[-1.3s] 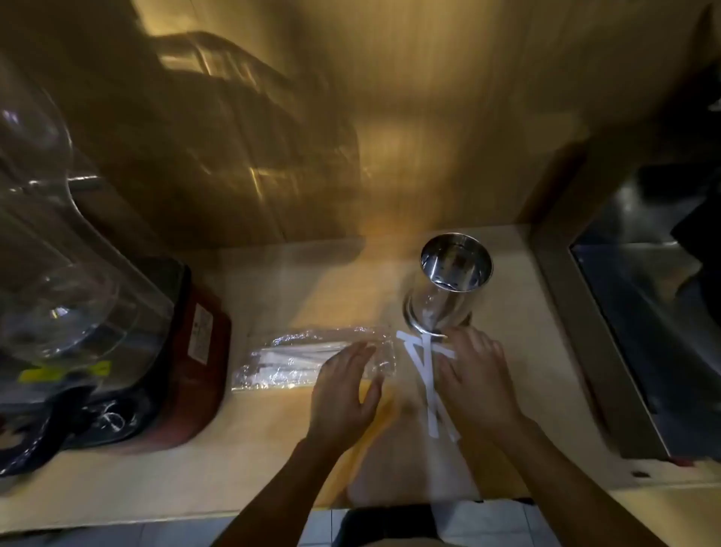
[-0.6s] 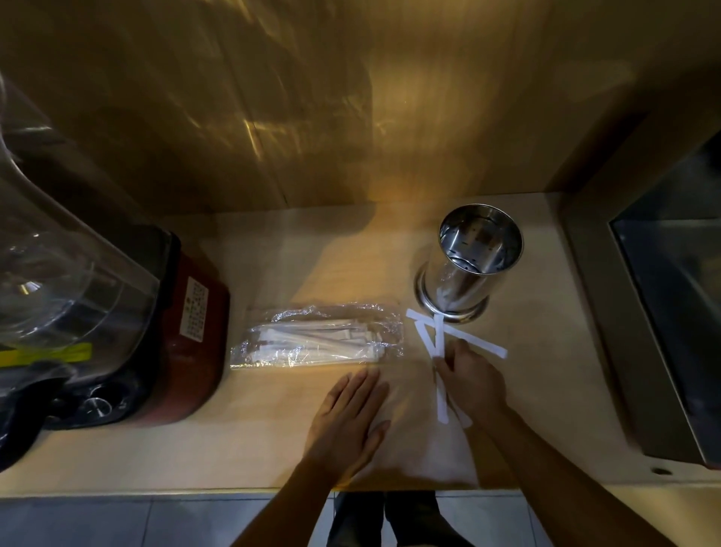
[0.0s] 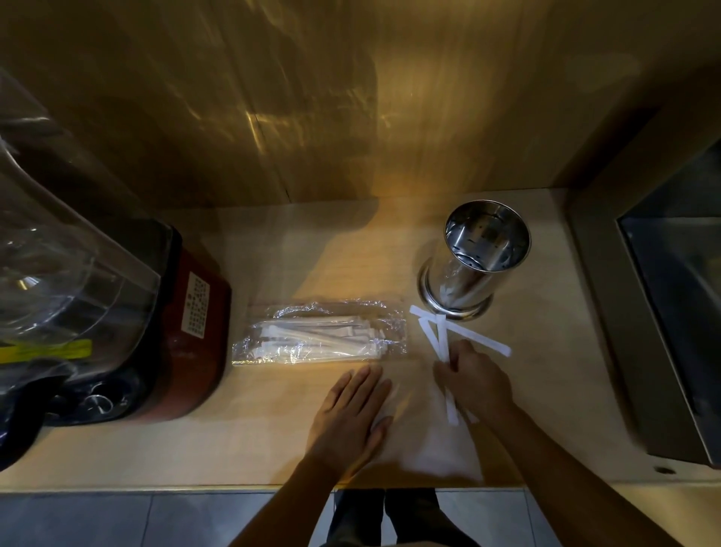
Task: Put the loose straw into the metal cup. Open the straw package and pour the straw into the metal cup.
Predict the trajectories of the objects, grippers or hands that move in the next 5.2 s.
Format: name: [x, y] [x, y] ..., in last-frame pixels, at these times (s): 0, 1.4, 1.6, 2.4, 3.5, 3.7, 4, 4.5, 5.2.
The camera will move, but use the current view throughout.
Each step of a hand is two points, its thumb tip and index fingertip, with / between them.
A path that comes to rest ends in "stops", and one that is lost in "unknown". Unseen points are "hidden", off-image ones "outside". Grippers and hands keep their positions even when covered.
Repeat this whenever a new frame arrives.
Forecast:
few white paper-wrapped straws: [445, 350] [451, 335] [486, 303] [503, 223] [460, 230] stops
large bundle of white wrapped straws: [318, 338] [318, 338] [318, 338] [318, 338] [322, 333] [324, 340] [328, 352] [324, 366] [326, 360]
left hand: [387, 417]/[387, 381] [399, 402]/[394, 375] [399, 398]/[396, 372] [400, 394]/[396, 375] [321, 351]/[306, 315] [306, 353]/[294, 313] [303, 355]/[312, 328] [332, 391]/[325, 357] [322, 390]/[321, 371]
right hand: [438, 360]/[448, 362] [440, 337]/[451, 350] [461, 294]/[465, 335] [484, 224]/[497, 244] [341, 337]/[340, 292] [343, 347]/[336, 314] [342, 355]/[342, 324] [333, 384]/[345, 365] [352, 398]/[346, 369]

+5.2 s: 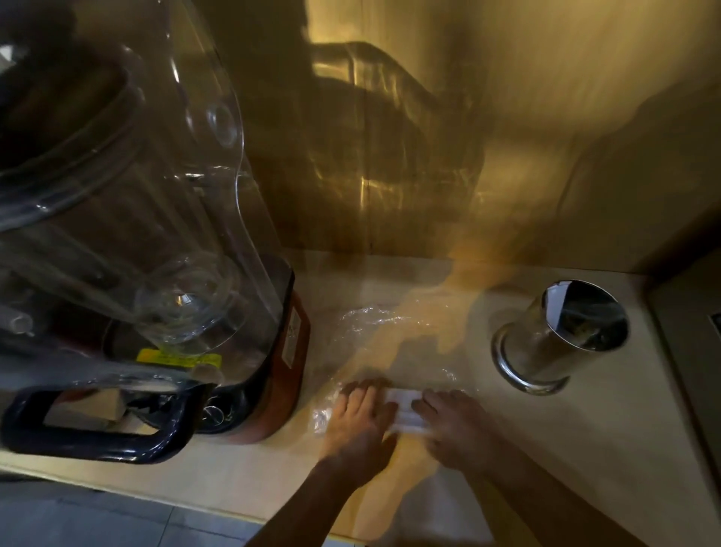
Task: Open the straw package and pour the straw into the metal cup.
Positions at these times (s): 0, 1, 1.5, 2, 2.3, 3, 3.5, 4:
clear plastic straw package: [394, 383] [410, 407] [410, 416] [402, 392] [393, 345] [436, 287] [432, 320] [457, 327]
large bundle of white wrapped straws: [397, 411] [409, 427] [418, 447] [420, 422] [422, 406] [482, 352] [500, 374] [561, 366]
left hand: [393, 441]/[392, 421] [415, 474]/[395, 446] [412, 468]/[404, 435] [428, 362]/[448, 319] [442, 307]/[450, 299] [422, 212]/[419, 211] [401, 257]/[391, 256] [394, 290]/[399, 283]
right hand: [422, 455]/[417, 424] [421, 460]/[431, 449] [453, 389]/[473, 382] [437, 350]/[445, 360] [444, 341]/[458, 346] [531, 330]/[526, 332] [545, 330]/[541, 329] [579, 305]/[585, 310]

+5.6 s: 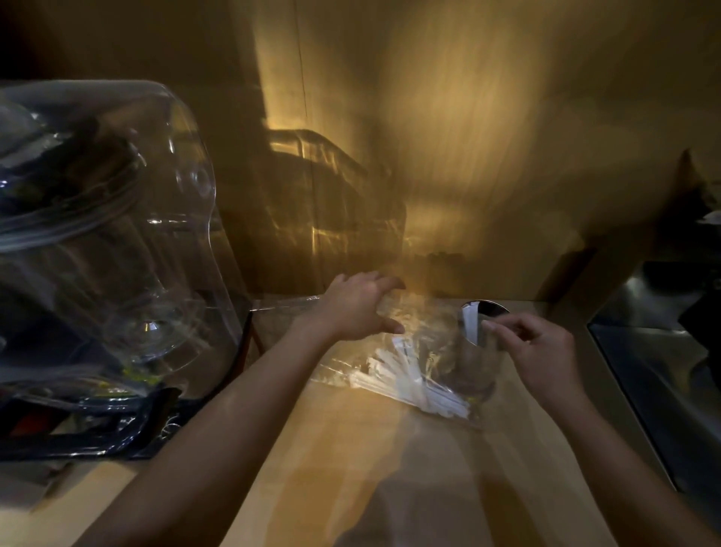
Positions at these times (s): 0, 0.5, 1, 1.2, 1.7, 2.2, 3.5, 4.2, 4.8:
clear plastic straw package: [400, 355] [402, 352] [397, 348] [397, 343] [468, 293] [674, 285] [602, 243] [574, 244] [557, 231]
large bundle of white wrapped straws: [408, 383] [393, 378] [390, 381] [387, 373] [443, 342] [600, 339] [556, 318] [517, 321] [516, 317]
left hand: [402, 325]/[400, 284] [406, 312]/[406, 314] [378, 309]/[380, 307] [386, 302]/[389, 301] [441, 239]/[444, 237] [599, 199]/[602, 199] [508, 212]/[508, 204] [514, 203]/[513, 210] [476, 196]/[478, 202]
right hand: [483, 325]/[487, 329] [492, 333]/[497, 337] [495, 348]/[500, 338] [481, 386]/[483, 370] [578, 334]/[574, 330] outside outside outside [642, 291]/[645, 284]

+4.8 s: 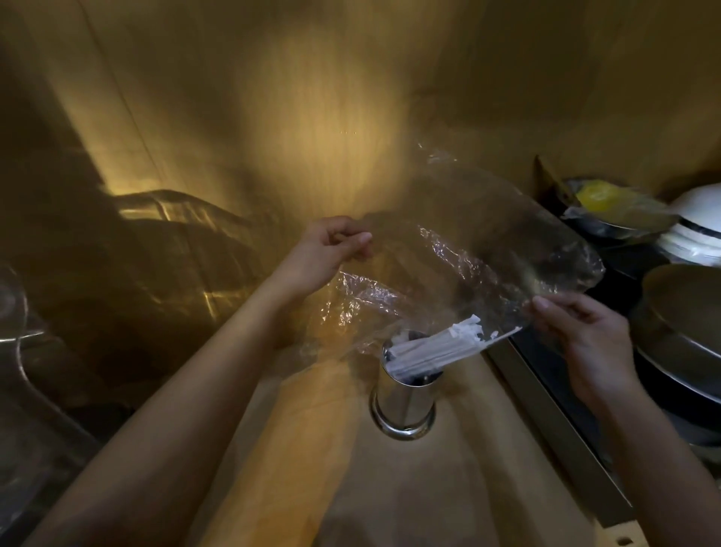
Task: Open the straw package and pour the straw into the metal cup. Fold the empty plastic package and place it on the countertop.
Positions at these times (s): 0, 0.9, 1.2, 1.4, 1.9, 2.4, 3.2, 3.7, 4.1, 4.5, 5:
clear plastic straw package: [451, 259] [404, 242] [409, 220] [398, 229] [385, 210] [386, 196] [366, 239] [382, 323] [384, 339] [392, 335] [386, 295]
large bundle of white wrapped straws: [435, 350] [415, 345] [416, 351] [418, 360] stops
left hand: [367, 237]/[371, 242] [312, 278]/[312, 268] [319, 287]/[322, 286] [312, 290]/[317, 291] [298, 275]/[306, 278] [292, 247]/[285, 267] [218, 245]/[234, 233] [281, 292]/[283, 271] [243, 303]/[270, 302] [260, 288]/[270, 291] [347, 302]/[352, 305]
right hand: [535, 302]/[536, 296] [464, 291]/[458, 280] [478, 267]/[477, 263] [467, 271]/[464, 269] [476, 260]/[471, 256] [483, 237]/[484, 237] [472, 236]/[467, 221] [467, 252]/[464, 243] [477, 264]/[463, 257] [432, 274]/[425, 250] [390, 234]/[396, 155]

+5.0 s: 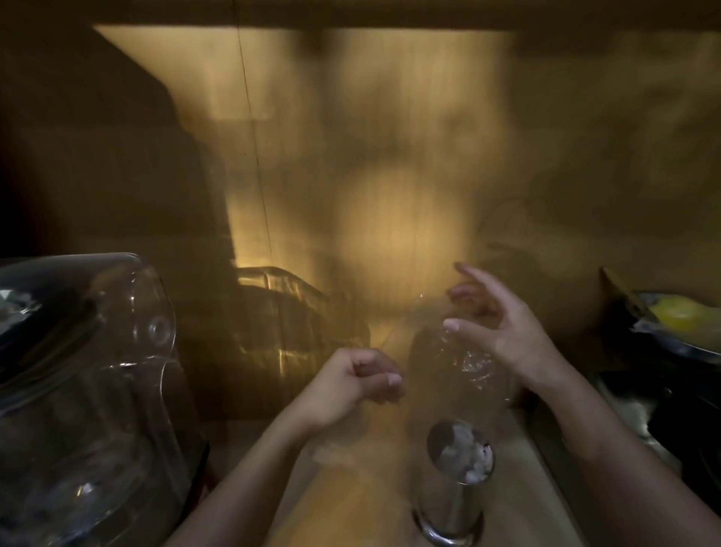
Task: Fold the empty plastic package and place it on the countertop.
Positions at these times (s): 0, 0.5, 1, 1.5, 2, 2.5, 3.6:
clear plastic straw package: [434, 378] [392, 346] [381, 359] [404, 392] [401, 434] [364, 410] [343, 499]
left hand: [399, 378]/[402, 381] [351, 343]/[353, 335] [350, 369]/[341, 358] [344, 377]/[339, 378] [320, 382]/[337, 382] [326, 399]/[329, 382] [328, 483]/[296, 475]
right hand: [440, 325]/[450, 265] [443, 368]/[436, 343] [429, 379]/[427, 378] [443, 387]/[433, 378] [470, 405]/[460, 411] [465, 394]/[445, 392] [379, 509]/[382, 467]

